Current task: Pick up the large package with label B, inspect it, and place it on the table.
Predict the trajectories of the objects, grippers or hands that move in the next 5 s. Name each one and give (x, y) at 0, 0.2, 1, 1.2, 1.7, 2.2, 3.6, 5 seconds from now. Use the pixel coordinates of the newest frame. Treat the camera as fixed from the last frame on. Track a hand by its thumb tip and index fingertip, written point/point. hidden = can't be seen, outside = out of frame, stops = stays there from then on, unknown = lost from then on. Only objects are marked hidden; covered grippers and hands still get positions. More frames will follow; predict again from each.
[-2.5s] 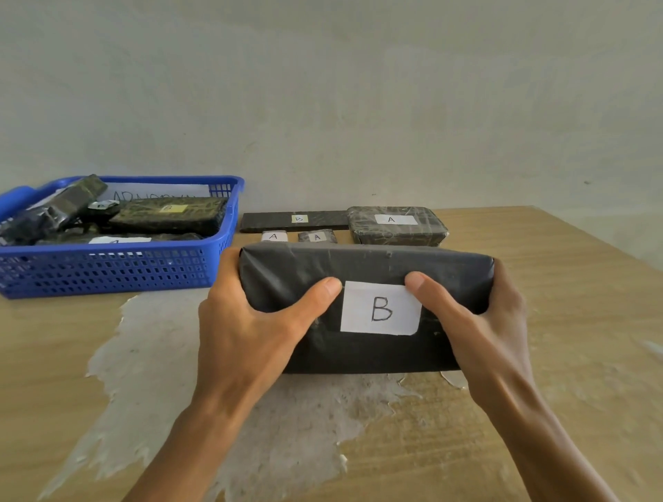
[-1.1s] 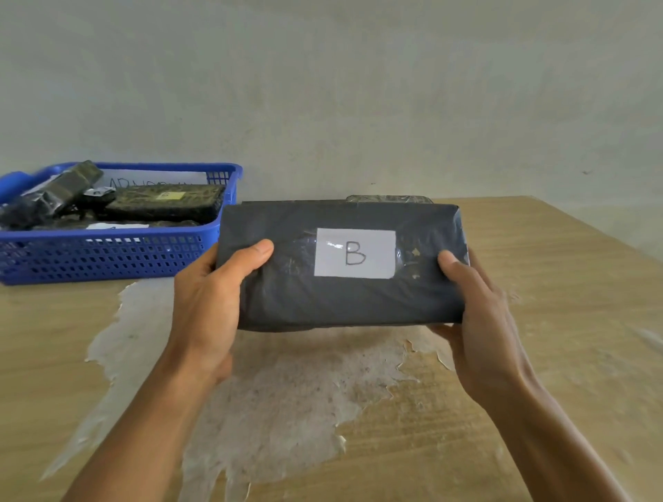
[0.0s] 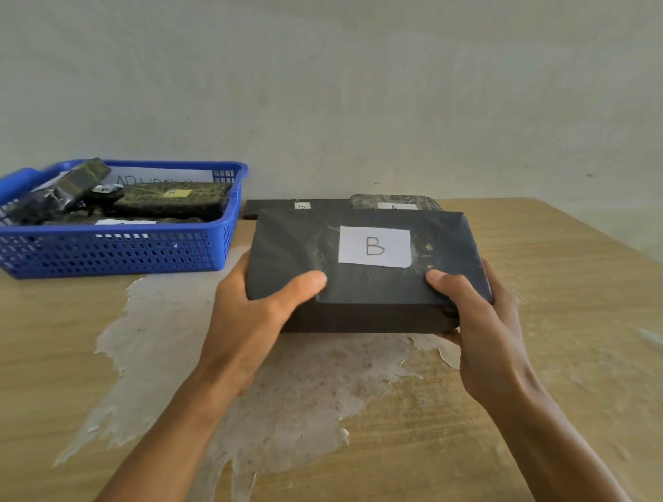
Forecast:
large black package labeled B: (365, 269) (368, 267) (366, 264) (370, 272) (374, 294) (373, 294) (362, 289) (360, 283)
left hand: (324, 277)/(303, 255) (331, 287)/(305, 249) (335, 280)/(256, 197) (329, 296)/(264, 199) (319, 277)/(276, 218) (286, 249)/(272, 214) (342, 265)/(274, 256) (364, 330)/(256, 236)
right hand: (426, 273)/(434, 248) (426, 275)/(443, 242) (399, 297)/(478, 209) (422, 284)/(480, 213) (434, 271)/(458, 236) (423, 274)/(447, 247) (406, 276)/(453, 241) (374, 335)/(460, 224)

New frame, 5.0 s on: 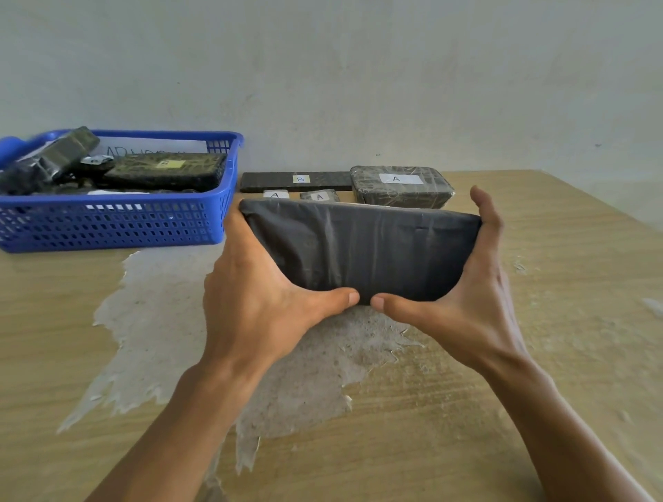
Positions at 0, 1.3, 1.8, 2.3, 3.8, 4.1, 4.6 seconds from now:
large black package labeled B: (363, 252) (361, 244) (372, 224) (394, 233) (325, 239) (341, 229) (329, 225)
left hand: (368, 298)/(254, 203) (273, 226)/(289, 201) (252, 234)/(268, 204) (340, 204)/(294, 146) (329, 242)/(293, 162) (335, 275)/(292, 157) (325, 263)/(293, 159)
right hand: (377, 304)/(468, 189) (455, 248)/(471, 179) (497, 227)/(472, 189) (472, 225)/(421, 191) (368, 236)/(379, 158) (383, 222)/(397, 150) (348, 265)/(394, 129)

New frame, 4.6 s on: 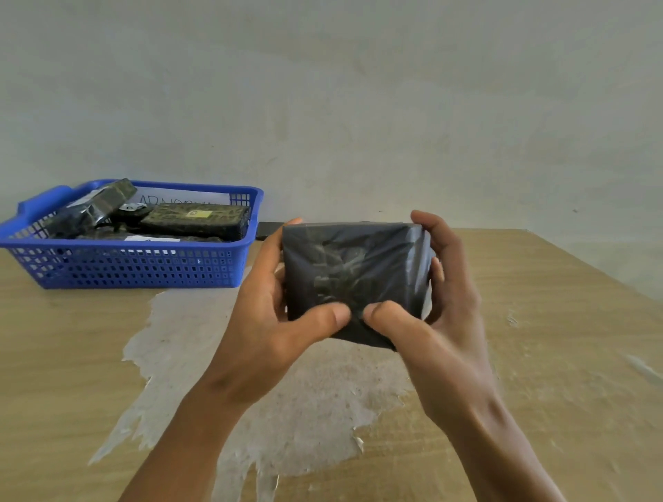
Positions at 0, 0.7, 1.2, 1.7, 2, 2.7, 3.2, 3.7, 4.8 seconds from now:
large black package labeled B: (355, 282) (343, 284) (375, 283) (376, 294) (379, 291) (384, 302) (403, 306) (401, 303) (384, 307)
left hand: (353, 313)/(326, 226) (278, 262)/(247, 223) (317, 288)/(310, 245) (259, 232)/(315, 252) (325, 269)/(313, 242) (326, 279)/(322, 252) (351, 340)/(324, 264) (329, 345)/(329, 278) (357, 289)/(323, 261)
right hand: (370, 315)/(408, 212) (397, 268)/(451, 216) (445, 258)/(455, 250) (446, 267)/(472, 230) (452, 262)/(467, 239) (437, 345)/(479, 242) (463, 350)/(502, 244) (482, 351)/(492, 266) (392, 361)/(468, 263)

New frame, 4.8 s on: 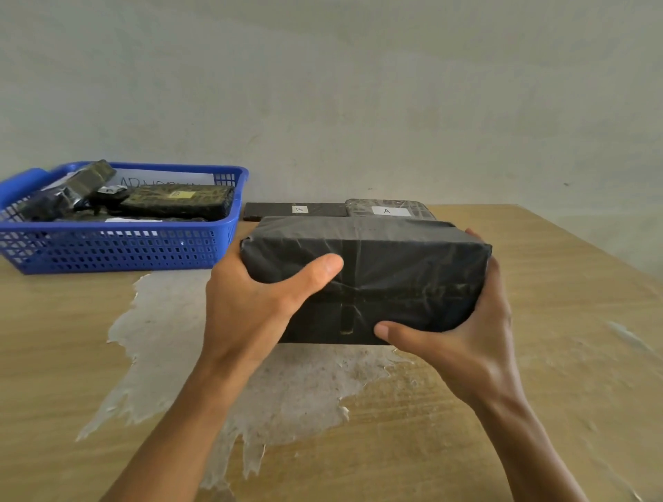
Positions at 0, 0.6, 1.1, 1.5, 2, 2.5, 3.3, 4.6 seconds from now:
large black package labeled B: (365, 279) (364, 281) (400, 260) (405, 291) (409, 289) (463, 234) (470, 276) (456, 201)
left hand: (333, 260)/(303, 235) (347, 269)/(284, 228) (323, 289)/(288, 229) (322, 323)/(314, 225) (317, 333)/(322, 207) (475, 200)/(398, 176) (503, 221)/(490, 235) (457, 273)/(461, 264)
right hand: (374, 333)/(450, 233) (392, 270)/(465, 228) (504, 269)/(534, 245) (482, 351)/(488, 237) (490, 375)/(474, 241) (489, 278)/(540, 215) (535, 306)/(487, 197) (485, 202)/(455, 177)

